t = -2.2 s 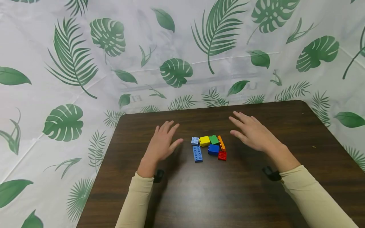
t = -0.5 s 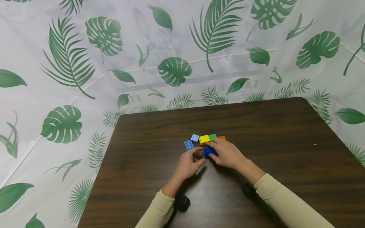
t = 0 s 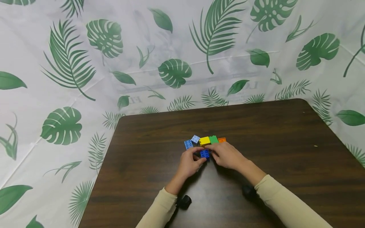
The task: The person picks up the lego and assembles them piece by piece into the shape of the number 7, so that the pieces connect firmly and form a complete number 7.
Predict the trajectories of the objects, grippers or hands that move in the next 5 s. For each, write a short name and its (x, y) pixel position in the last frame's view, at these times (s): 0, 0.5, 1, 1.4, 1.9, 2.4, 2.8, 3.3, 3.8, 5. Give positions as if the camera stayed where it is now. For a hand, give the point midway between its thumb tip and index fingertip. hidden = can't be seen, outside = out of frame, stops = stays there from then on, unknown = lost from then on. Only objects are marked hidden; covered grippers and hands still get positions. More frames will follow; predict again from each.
yellow square brick: (205, 141) (202, 142) (203, 142) (203, 138) (207, 139) (205, 149) stops
right hand: (209, 151) (204, 142) (203, 143) (204, 135) (207, 137) (206, 148) stops

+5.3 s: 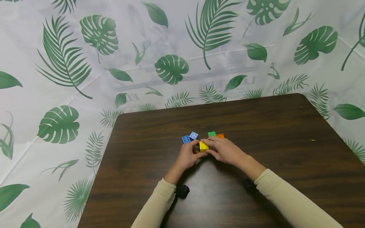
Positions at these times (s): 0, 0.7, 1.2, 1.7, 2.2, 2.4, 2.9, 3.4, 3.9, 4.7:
green square brick: (212, 134) (212, 136) (212, 134) (212, 132) (207, 132) (205, 137) (204, 142) stops
right hand: (205, 146) (211, 133) (210, 135) (212, 129) (209, 130) (206, 135) (204, 140) stops

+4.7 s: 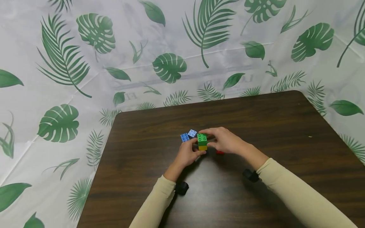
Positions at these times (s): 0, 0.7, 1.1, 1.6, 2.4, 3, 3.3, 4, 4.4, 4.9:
orange long flat brick: hidden (220, 138) (220, 136) (220, 136) (218, 134) (204, 127) (200, 127) (197, 136) stops
left hand: (206, 147) (206, 148) (206, 147) (206, 142) stops
right hand: (205, 139) (221, 132) (223, 136) (224, 138) (221, 133) (210, 128) (206, 130) (203, 139) stops

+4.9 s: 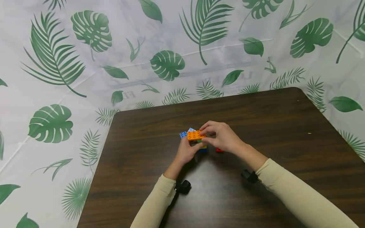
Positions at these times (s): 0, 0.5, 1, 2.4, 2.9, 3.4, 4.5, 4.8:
red square flat brick: (219, 149) (219, 149) (219, 149) hidden (220, 146) (218, 148) (194, 170) (183, 167)
left hand: (206, 139) (206, 140) (206, 139) (207, 140) (204, 138) (187, 143) (197, 168) (187, 163)
right hand: (203, 139) (203, 139) (203, 139) (206, 136) (216, 145) (221, 153) (197, 169) (190, 166)

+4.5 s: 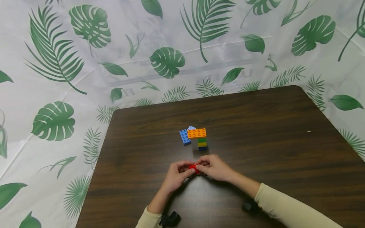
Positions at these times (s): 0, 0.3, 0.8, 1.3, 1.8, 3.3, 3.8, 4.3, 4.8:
red square flat brick: (194, 168) (184, 165) (171, 158) (171, 158) (174, 151) (182, 135) (183, 138) stops
light blue long flat brick: (185, 137) (185, 137) (184, 136) (184, 142) (187, 162) (190, 128) (185, 131) stops
left hand: (197, 167) (187, 161) (173, 155) (173, 154) (176, 146) (184, 127) stops
right hand: (197, 167) (190, 165) (182, 155) (184, 157) (194, 163) (192, 129) (189, 132) (191, 126) (191, 127)

